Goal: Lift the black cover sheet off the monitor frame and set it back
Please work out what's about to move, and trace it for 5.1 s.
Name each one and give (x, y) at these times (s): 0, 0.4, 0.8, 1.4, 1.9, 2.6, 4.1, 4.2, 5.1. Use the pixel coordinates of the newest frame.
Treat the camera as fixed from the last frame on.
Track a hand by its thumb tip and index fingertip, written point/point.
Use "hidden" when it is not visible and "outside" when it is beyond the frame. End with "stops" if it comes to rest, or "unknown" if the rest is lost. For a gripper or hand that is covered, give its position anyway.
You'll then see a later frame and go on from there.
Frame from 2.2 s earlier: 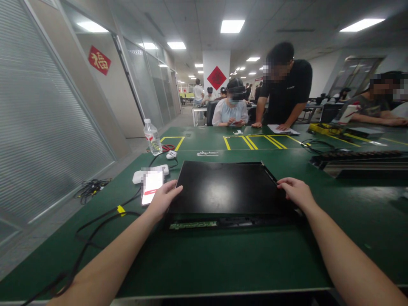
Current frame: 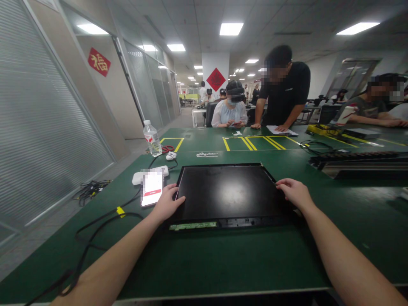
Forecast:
left hand: (184, 197)/(182, 192) (184, 198)/(182, 192) (180, 200)/(181, 190) (173, 199)/(182, 193) (173, 197)/(181, 191) (177, 192)/(171, 183) (181, 187)/(182, 188) unknown

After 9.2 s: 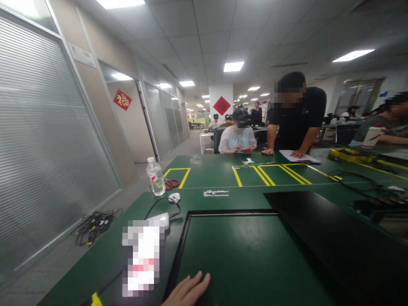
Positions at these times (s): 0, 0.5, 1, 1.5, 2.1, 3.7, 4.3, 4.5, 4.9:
black cover sheet: hidden hidden (368, 232) (359, 233) (355, 231) (314, 218) (268, 248) (262, 254) (255, 253)
left hand: outside/(213, 299) outside (217, 282)/(217, 263) (210, 299)/(213, 277) outside/(219, 278) (204, 258)/(200, 245) (181, 259)/(187, 237) (177, 257)/(181, 244) (178, 268)/(182, 246)

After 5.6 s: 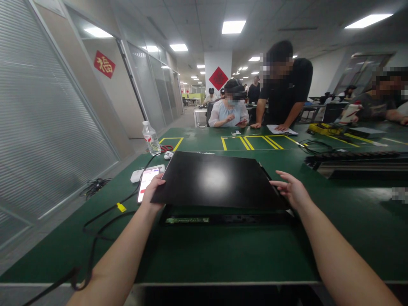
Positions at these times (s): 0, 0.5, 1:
left hand: (167, 182)/(167, 174) (174, 183)/(170, 176) (179, 184)/(174, 178)

